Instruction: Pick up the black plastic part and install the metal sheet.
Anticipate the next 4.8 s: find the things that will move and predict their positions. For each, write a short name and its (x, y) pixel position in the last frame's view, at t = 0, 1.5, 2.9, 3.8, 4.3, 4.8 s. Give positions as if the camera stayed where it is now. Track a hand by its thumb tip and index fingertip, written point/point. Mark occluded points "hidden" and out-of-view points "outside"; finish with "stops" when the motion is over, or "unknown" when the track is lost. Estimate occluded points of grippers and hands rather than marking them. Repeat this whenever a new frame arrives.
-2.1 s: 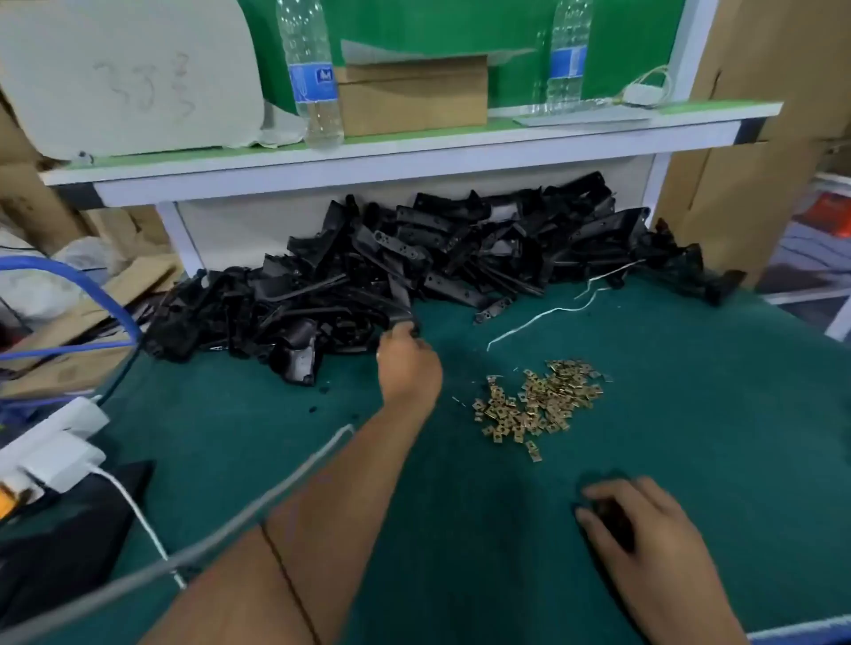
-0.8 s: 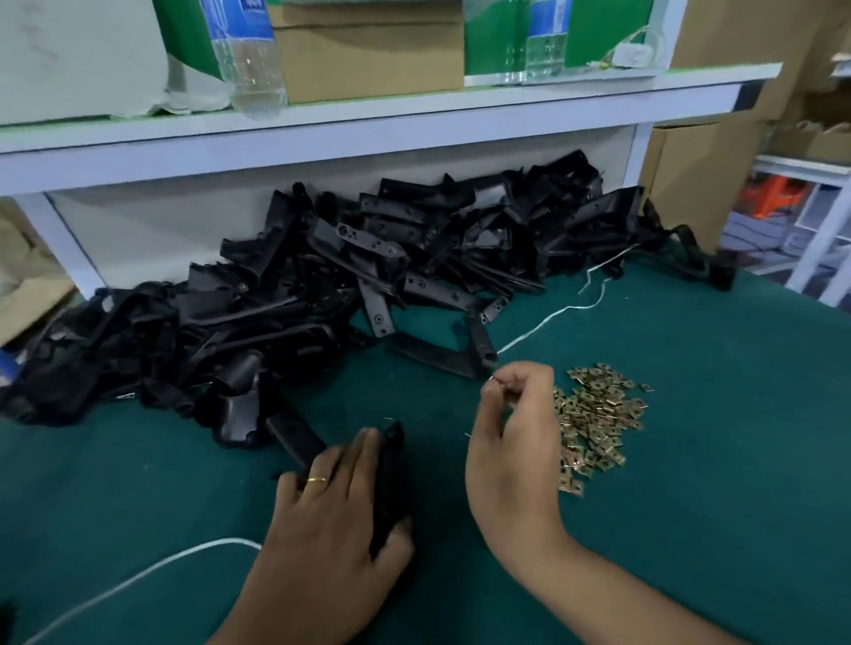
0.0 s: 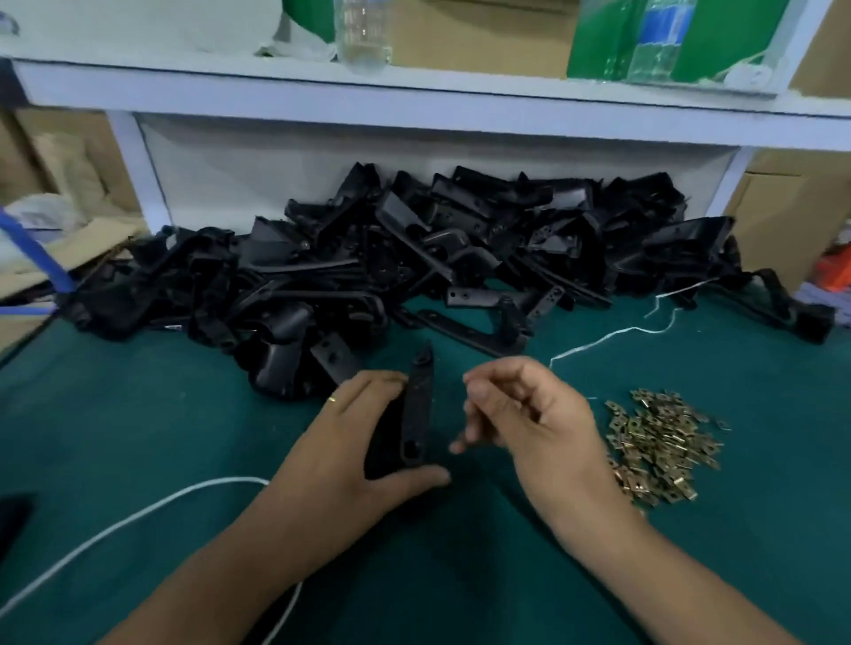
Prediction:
black plastic bracket: (406, 419) (432, 422) (424, 426) (427, 428) (431, 422) (430, 412)
small brass clip: (469, 382) (455, 404) (438, 401) (440, 400) (440, 394) (438, 381)
small brass clip: hidden hidden hidden (540, 397) (551, 369) (478, 408)
pile of brass clips: (661, 443) (661, 443) (580, 431) (597, 421) stops
left hand: (458, 485)/(427, 396) (449, 500)/(430, 399) (460, 489)/(420, 410) (459, 490)/(420, 407) (479, 488)/(421, 411) (470, 477)/(418, 399)
right hand: (474, 389)/(468, 391) (469, 404)/(452, 400) (542, 403)/(563, 369) (541, 405)/(544, 391) (556, 375)/(555, 377) (479, 415)/(478, 405)

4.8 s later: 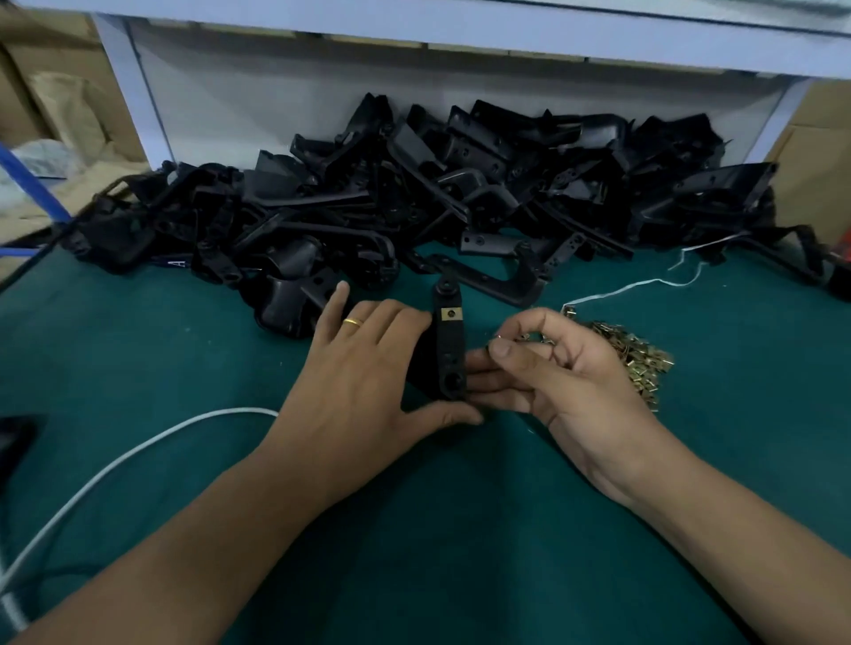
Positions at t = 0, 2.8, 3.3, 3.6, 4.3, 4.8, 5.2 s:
black plastic bracket: (499, 286) (499, 286) (490, 280) (458, 308) (444, 367) (434, 345) (434, 352)
small brass clip: hidden hidden hidden hidden (514, 337) (493, 340) (494, 370)
left hand: (484, 410)/(430, 334) (439, 366)/(427, 342) (445, 368)/(434, 353) (480, 384)/(426, 282) (484, 433)/(435, 356) (470, 410)/(420, 330) (465, 420)/(421, 340)
right hand: (495, 348)/(494, 339) outside (500, 258)/(525, 272) (454, 324)/(475, 318) (518, 339)/(526, 338) (500, 339)/(503, 333) (501, 369)/(500, 363)

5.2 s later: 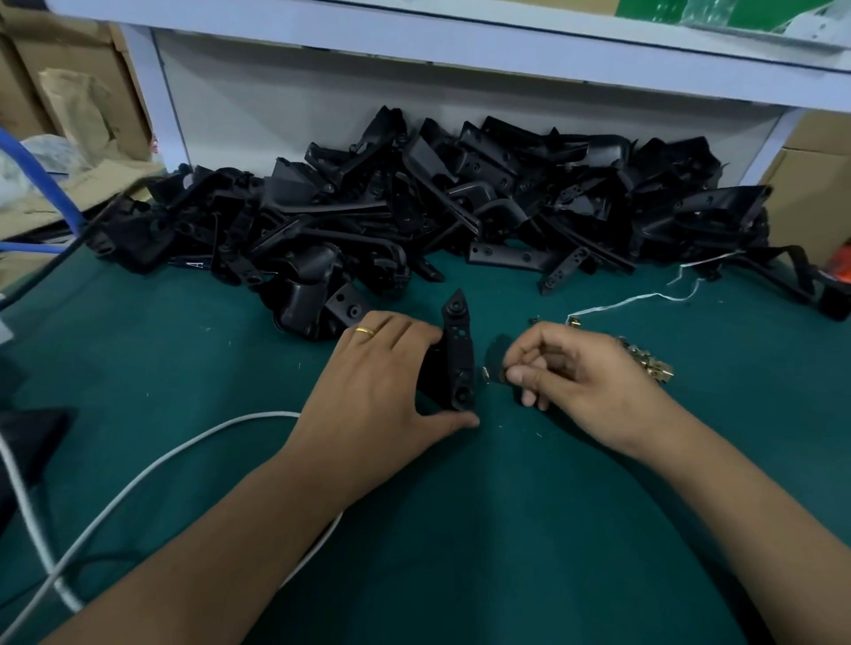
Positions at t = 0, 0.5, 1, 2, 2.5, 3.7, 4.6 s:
black plastic bracket: (451, 356) (461, 347) (465, 358) (421, 306) (429, 320) (440, 343) (438, 339)
small brass clip: (505, 375) (496, 333) (490, 340) (430, 282) (439, 295) (452, 318) (440, 308)
small brass clip: hidden hidden hidden hidden (485, 360) (498, 362) (470, 348)
left hand: (479, 421)/(438, 344) (473, 410)/(448, 331) (462, 407)/(454, 341) (445, 363)/(399, 296) (453, 373)/(415, 304) (455, 400)/(430, 325) (469, 388)/(420, 333)
right hand: (512, 374)/(511, 369) (510, 338)/(496, 325) (502, 339)/(494, 356) (479, 384)/(481, 375) (481, 368)/(485, 362) (499, 363)/(503, 356) (483, 347)/(479, 323)

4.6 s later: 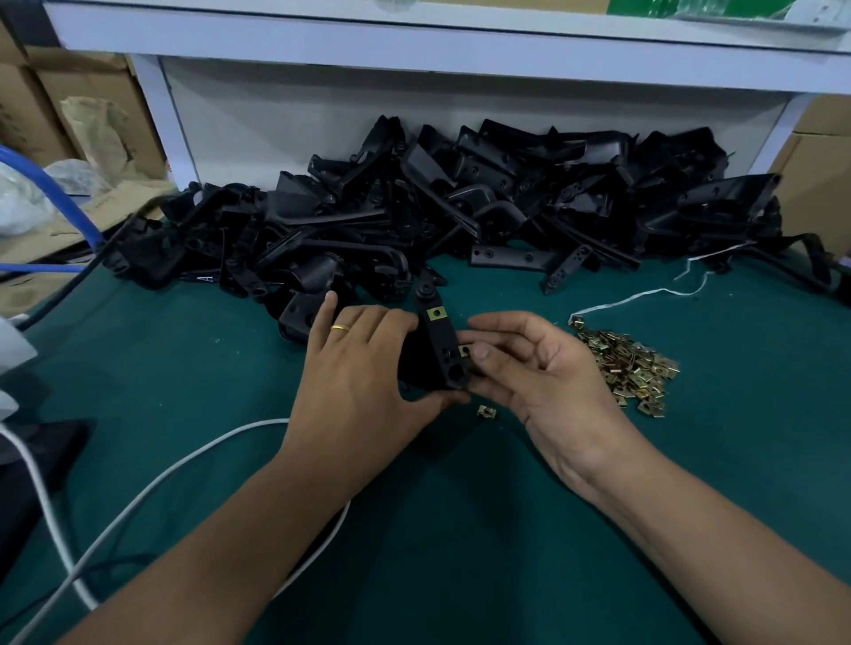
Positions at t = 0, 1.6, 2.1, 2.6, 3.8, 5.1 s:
black plastic bracket: (433, 343) (453, 331) hidden hidden hidden hidden
black plastic bracket: (509, 258) (509, 258) (509, 258) (509, 258) (502, 273) (470, 372)
small brass clip: (487, 412) (487, 412) (487, 412) (487, 412) (487, 412) (507, 362)
left hand: (467, 390)/(418, 337) (464, 367)/(426, 324) unknown
right hand: (479, 350)/(475, 326) (454, 351)/(462, 368) unknown

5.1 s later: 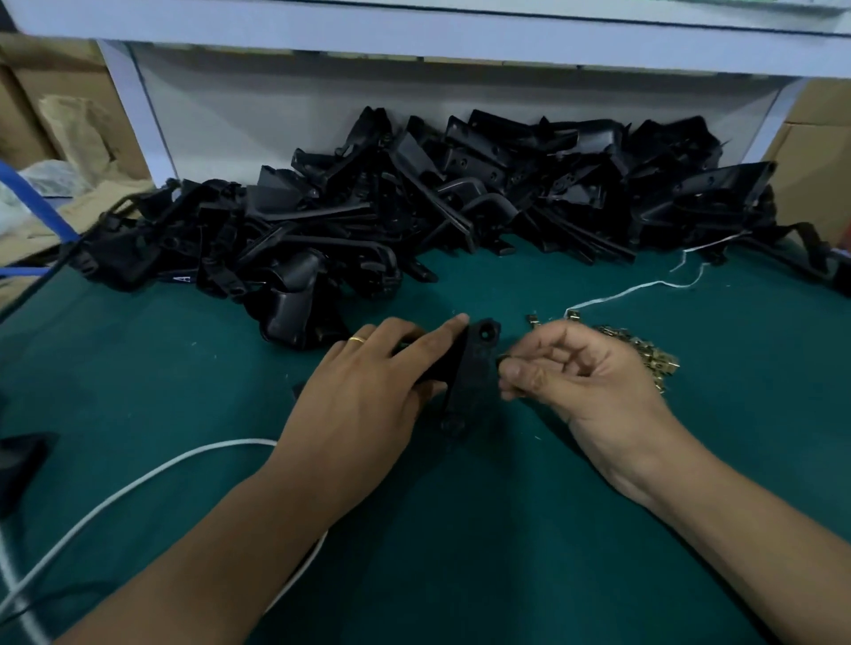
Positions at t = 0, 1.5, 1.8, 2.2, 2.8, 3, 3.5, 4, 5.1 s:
black plastic bracket: (463, 372) (440, 354) (445, 361) (450, 366) (463, 352) (464, 353) (462, 349) (454, 356) (485, 370)
small brass clip: (501, 362) (454, 322) (460, 331) (466, 338) (479, 321) (479, 320) (477, 320) (471, 329) (505, 347)
small brass clip: hidden hidden (539, 364) (535, 373) (525, 334) (512, 350) (493, 356) (481, 377) hidden
left hand: (434, 379)/(453, 310) (427, 373)/(431, 314) (428, 378)/(434, 321) (427, 382)/(436, 322) (446, 367)/(450, 303) (446, 364)/(449, 301) (438, 363)/(437, 294) (428, 367)/(435, 299) (476, 377)/(485, 305)
right hand: (511, 374)/(512, 355) (553, 356)/(550, 347) (546, 367)/(546, 355) (547, 369)/(546, 370) (532, 350)/(515, 326) (525, 354)/(515, 344) (503, 364)/(487, 351) (493, 388)/(488, 383) (499, 384)/(502, 391)

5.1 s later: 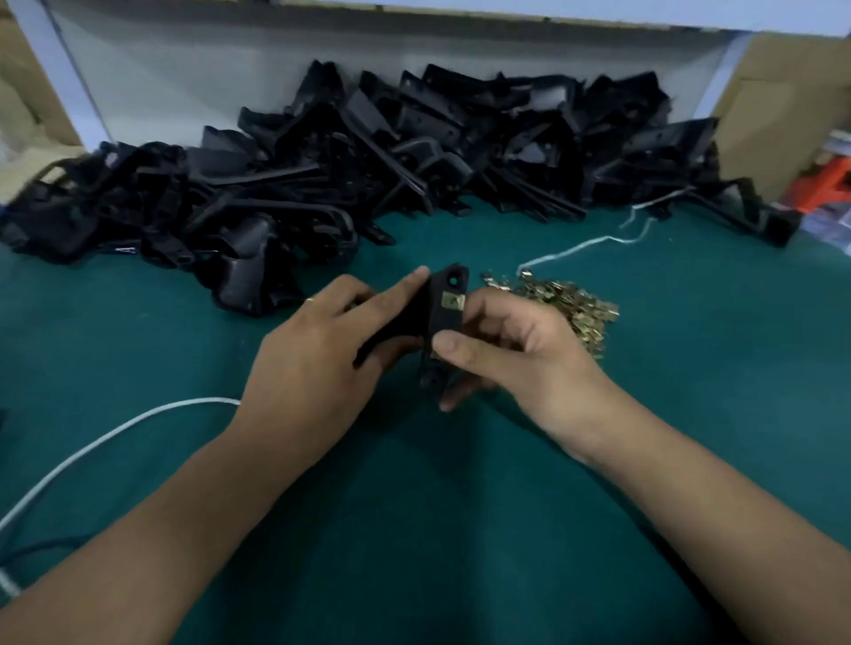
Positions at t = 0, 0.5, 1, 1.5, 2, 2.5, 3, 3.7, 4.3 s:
black plastic bracket: (382, 140) (382, 140) (382, 140) (382, 140) (336, 168) (316, 236) (409, 299) (430, 309) (420, 310)
small brass clip: hidden (484, 336) (484, 336) (484, 336) (484, 336) (484, 336) (478, 321) (462, 278) (430, 283)

